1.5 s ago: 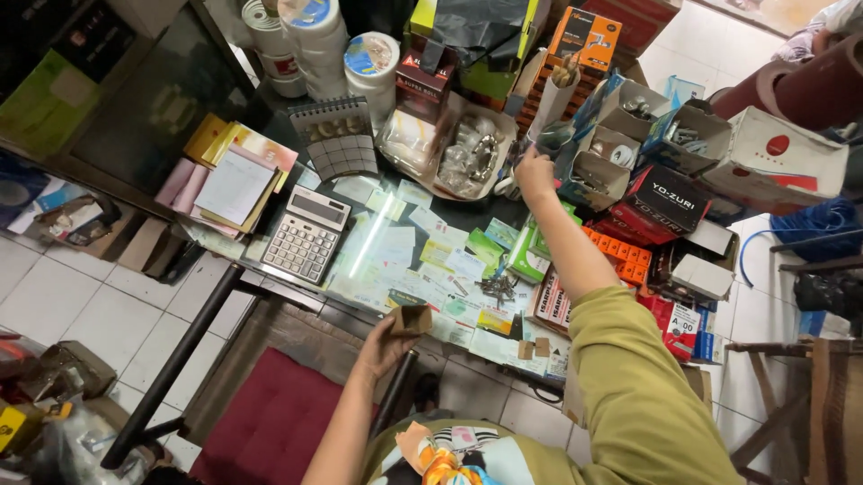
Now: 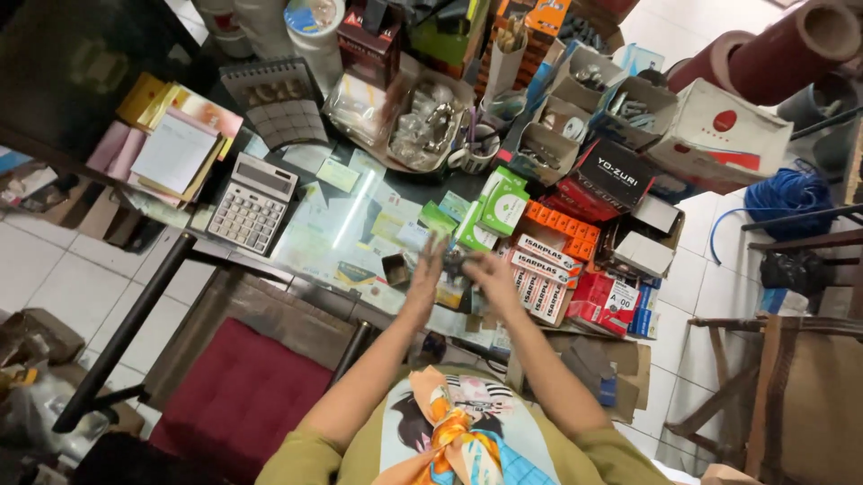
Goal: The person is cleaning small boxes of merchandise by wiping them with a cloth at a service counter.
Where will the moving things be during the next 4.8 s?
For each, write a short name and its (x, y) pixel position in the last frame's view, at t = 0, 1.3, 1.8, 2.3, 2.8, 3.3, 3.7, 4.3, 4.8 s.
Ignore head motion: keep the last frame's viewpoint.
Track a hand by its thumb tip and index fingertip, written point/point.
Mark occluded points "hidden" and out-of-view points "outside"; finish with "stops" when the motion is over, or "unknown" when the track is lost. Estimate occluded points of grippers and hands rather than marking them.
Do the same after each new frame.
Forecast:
small brown cardboard box: (396, 269) (498, 345) (548, 401) (590, 465) outside outside outside outside outside
grey-brown wiping cloth: (588, 364) (589, 385) (584, 440) outside outside outside outside outside outside
left hand: (438, 257)/(442, 236) (491, 369)/(498, 327) (538, 426)/(558, 384) (572, 484)/(593, 443) outside outside/(623, 479) outside/(625, 482) outside/(619, 476) outside
right hand: (454, 267)/(461, 256) (593, 371)/(605, 369) (584, 434)/(575, 417) (598, 470)/(600, 467) outside outside outside/(605, 482) outside/(605, 462) outside/(601, 483)

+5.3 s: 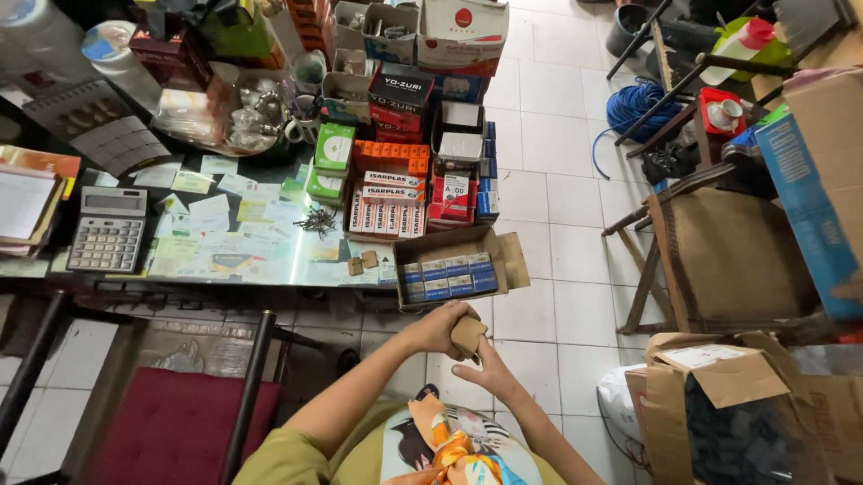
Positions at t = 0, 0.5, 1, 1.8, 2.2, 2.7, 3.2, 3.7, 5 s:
small brown cardboard box: (467, 334) (469, 333) (461, 323) (485, 325) (492, 327) (497, 341) (499, 345) (483, 322) (453, 298)
grey-brown wiping cloth: (489, 346) (494, 351) (472, 325) (491, 301) (501, 307) (500, 316) (508, 321) (492, 345) (479, 303)
left hand: (461, 359)/(475, 323) (458, 359)/(472, 316) (481, 343)/(478, 310) (486, 347)/(483, 303) (483, 345)/(481, 306) (489, 362)/(496, 301) (491, 361)/(510, 325) (493, 341)/(483, 300) (483, 317)/(451, 273)
right hand: (454, 367)/(460, 337) (490, 367)/(485, 338) (461, 355)/(465, 334) (508, 306)/(496, 296) (513, 316)/(510, 304) (500, 321)/(497, 308) (499, 321)/(497, 316) (500, 314)/(489, 316) (475, 316)/(475, 305)

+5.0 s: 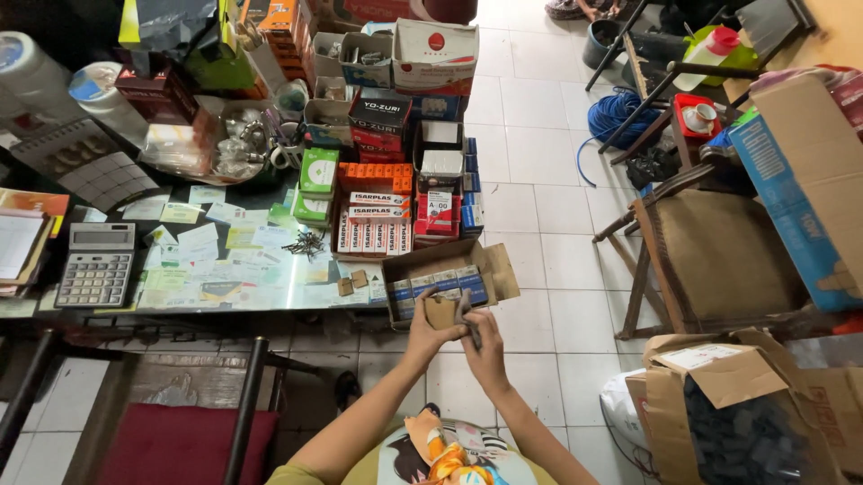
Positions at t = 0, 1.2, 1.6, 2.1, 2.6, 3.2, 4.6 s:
small brown cardboard box: (441, 313) (462, 331) (452, 342) (410, 323) (344, 323) (299, 326) (302, 286)
grey-brown wiping cloth: (467, 315) (459, 302) (469, 311) (519, 310) (490, 255) (462, 268) (462, 268)
left hand: (471, 329)/(438, 288) (474, 342)/(444, 293) (465, 347)/(451, 323) (414, 324)/(405, 307) (330, 324)/(342, 312) (293, 314)/(299, 318) (252, 374)/(226, 366)
right hand: (464, 329)/(463, 318) (471, 313)/(456, 316) (467, 314)/(468, 310) (518, 308)/(527, 301) (489, 264)/(495, 251) (412, 290)/(417, 265) (287, 289)/(302, 269)

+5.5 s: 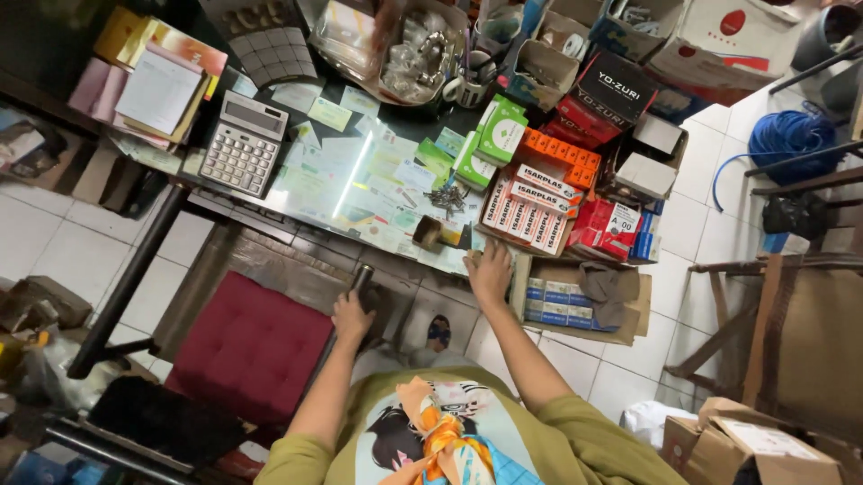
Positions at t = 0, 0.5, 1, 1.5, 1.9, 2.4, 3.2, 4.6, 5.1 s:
small brown cardboard box: (429, 233) (429, 233) (429, 233) (429, 233) (429, 233) (422, 229) hidden (401, 211) (396, 212)
small cardboard scraps: (485, 254) (483, 251) (432, 287) hidden hidden hidden hidden hidden hidden
left hand: (374, 313)/(353, 293) (354, 331)/(346, 304) (342, 323)/(342, 296) (361, 297)/(362, 274) (381, 255)/(386, 230) (420, 241)/(426, 208) (411, 200)/(418, 187) (437, 219)/(444, 212) (390, 208)/(390, 201)
right hand: (466, 260)/(489, 239) (471, 260)/(484, 246) (420, 286)/(428, 282) (396, 264)/(400, 263) (426, 277)/(429, 274) (450, 230)/(450, 222) (457, 202)/(453, 195) (465, 197)/(463, 190) (413, 203)/(409, 200)

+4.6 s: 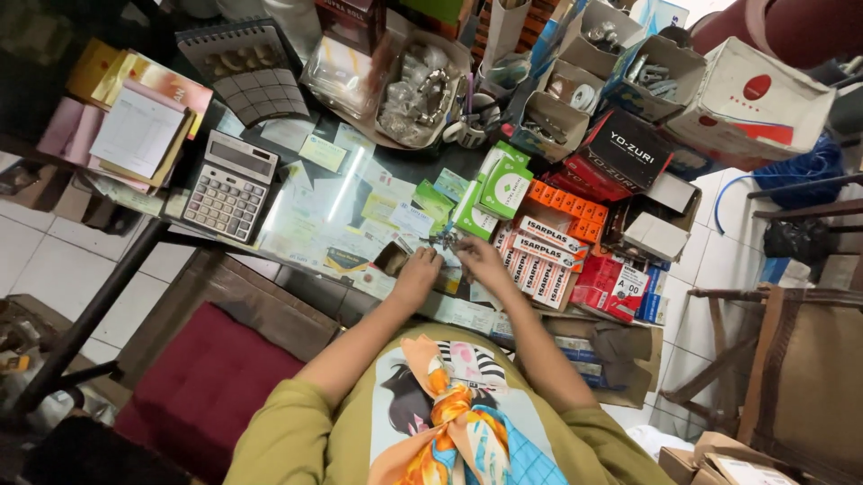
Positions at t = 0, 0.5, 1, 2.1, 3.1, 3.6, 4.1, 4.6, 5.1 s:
pile of small dark screws: (444, 240) (447, 241) (447, 241) (436, 245) (440, 242) (441, 241) (440, 240) (441, 237) (417, 242)
left hand: (430, 267)/(438, 260) (380, 262)/(380, 255) (378, 272)/(377, 248) stops
right hand: (459, 254)/(458, 244) (404, 258)/(401, 254) (416, 276)/(423, 269) (448, 266)/(447, 256) (409, 261)/(403, 242) (423, 264)/(427, 257) (432, 265)/(432, 259) (400, 259)/(394, 247) (414, 242)/(416, 240)

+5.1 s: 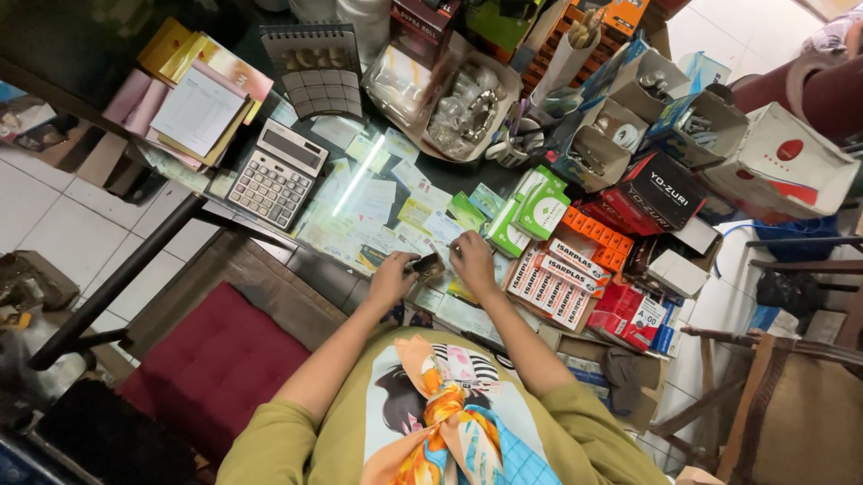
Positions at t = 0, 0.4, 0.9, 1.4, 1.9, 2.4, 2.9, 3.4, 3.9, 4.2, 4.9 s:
pile of small dark screws: (457, 251) (464, 250) (472, 250) (469, 251) (447, 259) (422, 268) hidden hidden hidden hidden hidden
left hand: (417, 274)/(419, 257) (417, 273)/(420, 257) (417, 276)/(419, 258) (417, 276)/(420, 258) (427, 282)/(422, 252) (424, 285)/(420, 256) (422, 286)/(417, 259) (420, 285)/(418, 259) (455, 258)/(461, 250) (448, 260)/(450, 255) (409, 269)/(413, 260)
right hand: (452, 251)/(454, 249) (473, 269)/(478, 248) (473, 264)/(476, 245) (472, 262)/(475, 251) (477, 259)/(475, 253) (434, 267)/(425, 265) (459, 272)/(473, 253) (463, 267)/(467, 257) (471, 269)/(473, 258) (453, 272)/(456, 259) (469, 272)/(476, 268)

